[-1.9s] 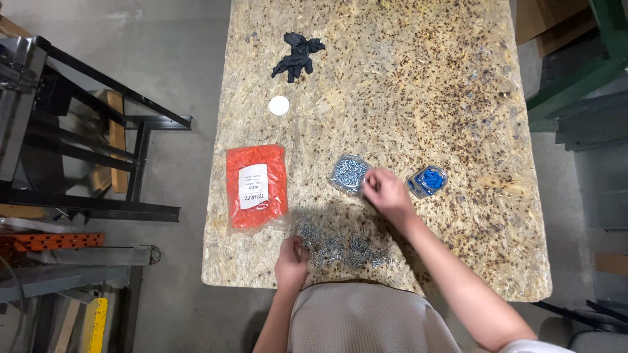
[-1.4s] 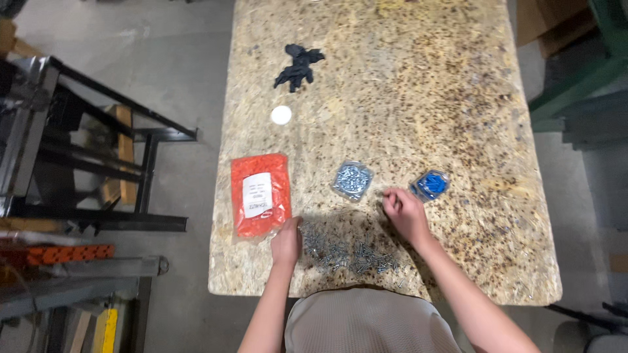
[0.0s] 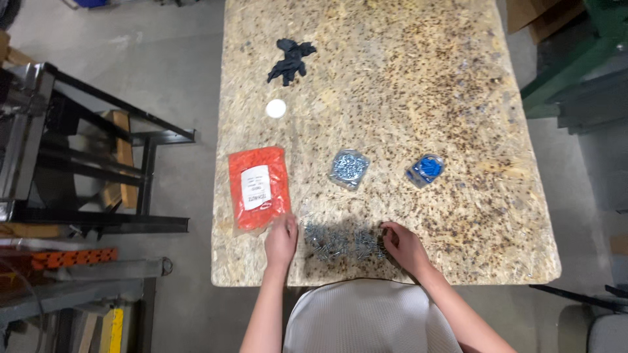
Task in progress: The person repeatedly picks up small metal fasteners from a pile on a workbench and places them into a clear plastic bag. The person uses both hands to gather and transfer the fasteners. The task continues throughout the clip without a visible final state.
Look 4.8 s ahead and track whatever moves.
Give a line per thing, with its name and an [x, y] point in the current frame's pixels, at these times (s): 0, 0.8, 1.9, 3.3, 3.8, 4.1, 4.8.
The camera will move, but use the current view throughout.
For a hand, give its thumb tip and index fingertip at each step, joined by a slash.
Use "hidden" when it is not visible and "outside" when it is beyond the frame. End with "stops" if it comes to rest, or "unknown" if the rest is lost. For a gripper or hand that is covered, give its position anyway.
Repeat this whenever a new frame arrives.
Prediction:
left hand: [292, 221]/[292, 221] [306, 238]/[304, 237] [326, 180]/[325, 175] [317, 247]/[319, 236] [296, 239]/[299, 241] [299, 223]/[302, 217] [298, 229]/[301, 226]
right hand: [385, 239]/[382, 228] [383, 252]/[377, 241] [398, 238]/[397, 224] [368, 175]/[368, 172] [370, 207]/[364, 200] [376, 229]/[373, 217] [395, 227]/[394, 214]

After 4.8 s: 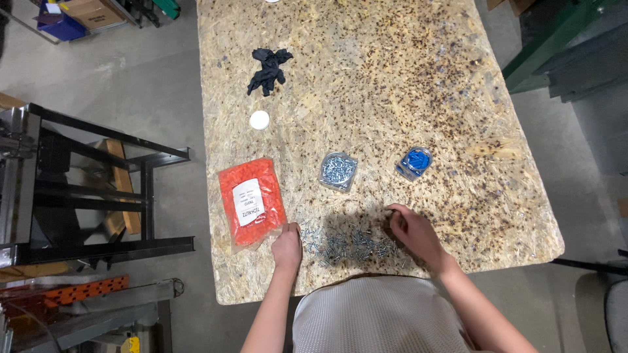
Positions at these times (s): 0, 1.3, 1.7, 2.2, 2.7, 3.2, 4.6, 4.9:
small silver screw: hidden hidden hidden [398, 229] [333, 173] hidden hidden hidden
left hand: [296, 238]/[298, 235] [316, 182]/[311, 170] [322, 254]/[320, 244] [312, 264]/[313, 255] [301, 281]/[291, 266] [307, 280]/[301, 264] [305, 262]/[304, 251] [295, 258]/[294, 249]
right hand: [389, 225]/[387, 212] [413, 235]/[409, 225] [415, 245]/[412, 239] [392, 244]/[395, 241] [333, 181]/[332, 174] [389, 221]/[387, 216] [348, 172]/[345, 175] [357, 176]/[354, 171]

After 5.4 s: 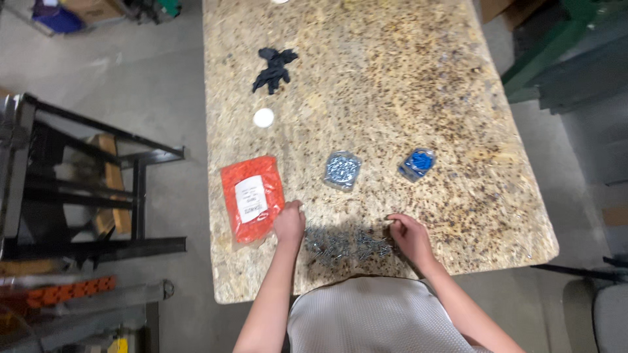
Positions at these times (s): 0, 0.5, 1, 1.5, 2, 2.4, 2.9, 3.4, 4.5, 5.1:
small silver screw: hidden [308, 188] [334, 162] hidden hidden hidden hidden hidden hidden hidden
small silver screw: hidden hidden hidden hidden hidden [306, 203] [329, 173] hidden hidden hidden
left hand: [301, 213]/[301, 208] [312, 195]/[308, 195] [336, 174]/[336, 165] [303, 207]/[302, 202] [304, 210]/[306, 208] [306, 209]/[307, 207] [326, 177]/[325, 165] [313, 181]/[306, 168] [302, 281]/[300, 265] [298, 262]/[300, 260]
right hand: [393, 229]/[387, 220] [400, 226]/[396, 217] [400, 229]/[399, 216] [389, 233]/[387, 219] [395, 236]/[392, 222] [393, 236]/[391, 222] [393, 236]/[390, 222] [393, 234]/[389, 223] [355, 175]/[354, 178] [386, 202]/[382, 198]

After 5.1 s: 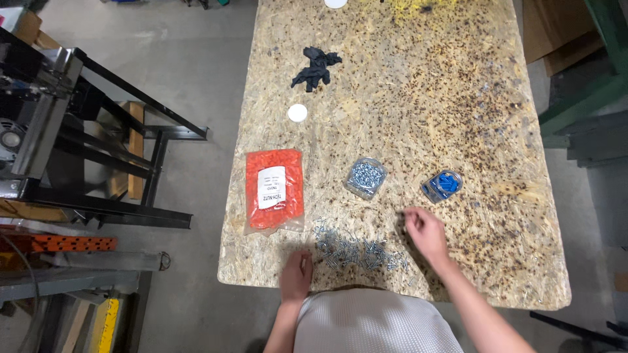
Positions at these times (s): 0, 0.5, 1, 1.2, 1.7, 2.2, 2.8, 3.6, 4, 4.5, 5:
small silver screw: hidden hidden [321, 213] [343, 185] [364, 173] hidden hidden hidden hidden hidden hidden
small silver screw: hidden hidden hidden hidden hidden hidden hidden hidden hidden [324, 219] [360, 174]
left hand: [308, 258]/[310, 257] [319, 235]/[317, 229] [322, 219]/[322, 215] [342, 190]/[340, 183] [360, 180]/[365, 170] [336, 233]/[332, 224] [316, 267]/[314, 251] [307, 251]/[311, 243] [318, 243]/[320, 238] [325, 224]/[324, 221] [361, 180]/[360, 176]
right hand: [407, 218]/[403, 213] [404, 257]/[399, 248] [416, 267]/[411, 257] [416, 267]/[414, 257] [416, 268]/[416, 257] [387, 250]/[387, 244] [390, 214]/[388, 218] [389, 220]/[381, 212] [390, 238]/[384, 229] [397, 243]/[394, 230] [402, 241]/[398, 230]

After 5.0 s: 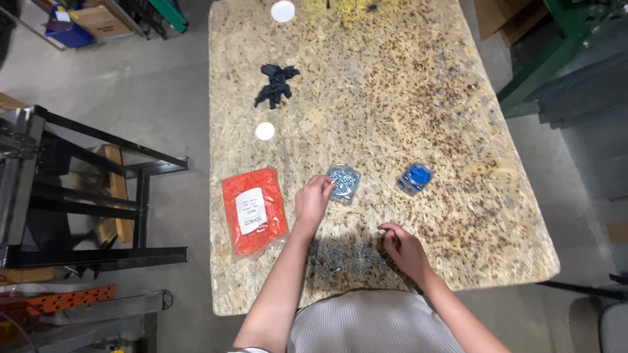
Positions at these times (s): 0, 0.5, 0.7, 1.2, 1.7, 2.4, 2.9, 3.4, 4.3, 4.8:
small silver screw: hidden hidden hidden hidden [332, 238] [350, 172] hidden hidden hidden hidden
small silver screw: hidden hidden hidden hidden hidden hidden hidden [309, 252] [328, 240] [318, 237]
left hand: [335, 187]/[334, 183] [305, 217]/[302, 209] [298, 258]/[303, 244] [296, 280]/[297, 270] [304, 274]/[306, 267] [311, 270]/[307, 260] [313, 261]/[313, 255] [310, 254]/[311, 252] [338, 242]/[338, 235] [328, 239]/[325, 231]
right hand: [385, 240]/[380, 229] [376, 242]/[371, 233] [351, 238]/[342, 234] [328, 237]/[331, 242] [335, 236]/[331, 236] [351, 176]/[346, 169] [383, 258]/[378, 247] [392, 246]/[388, 236] [342, 241]/[338, 238] [353, 190]/[356, 191]

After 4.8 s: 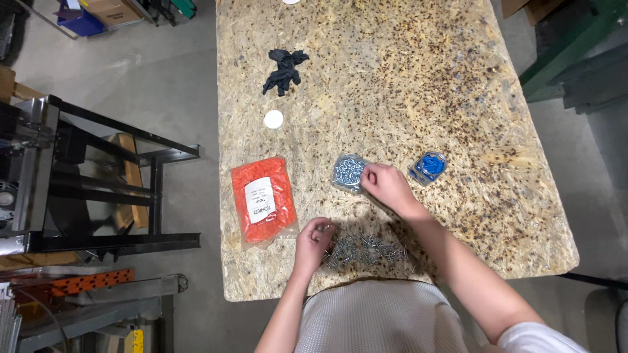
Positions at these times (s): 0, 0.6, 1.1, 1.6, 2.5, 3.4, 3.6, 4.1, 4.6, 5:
small silver screw: [325, 227] [346, 170] hidden hidden hidden hidden hidden hidden hidden hidden
small silver screw: hidden hidden hidden hidden hidden [321, 189] [337, 168] hidden hidden hidden
small silver screw: hidden hidden hidden hidden hidden hidden hidden hidden [396, 231] [364, 180]
left hand: [335, 230]/[332, 222] [349, 176]/[347, 168] [325, 241]/[320, 230] [307, 274]/[311, 263] [307, 248]/[306, 242] [326, 192]/[324, 192] [342, 173]/[340, 170] [328, 203]/[328, 200] [319, 264]/[321, 256] [321, 275]/[324, 270]
right hand: [361, 180]/[365, 181] [385, 199]/[384, 188] [364, 235]/[368, 236] [361, 229]/[364, 238] [373, 225]/[371, 218] [394, 237]/[392, 227] [399, 233]/[397, 222] [407, 244]/[402, 237] [401, 242]/[402, 241] [367, 180]/[368, 189]

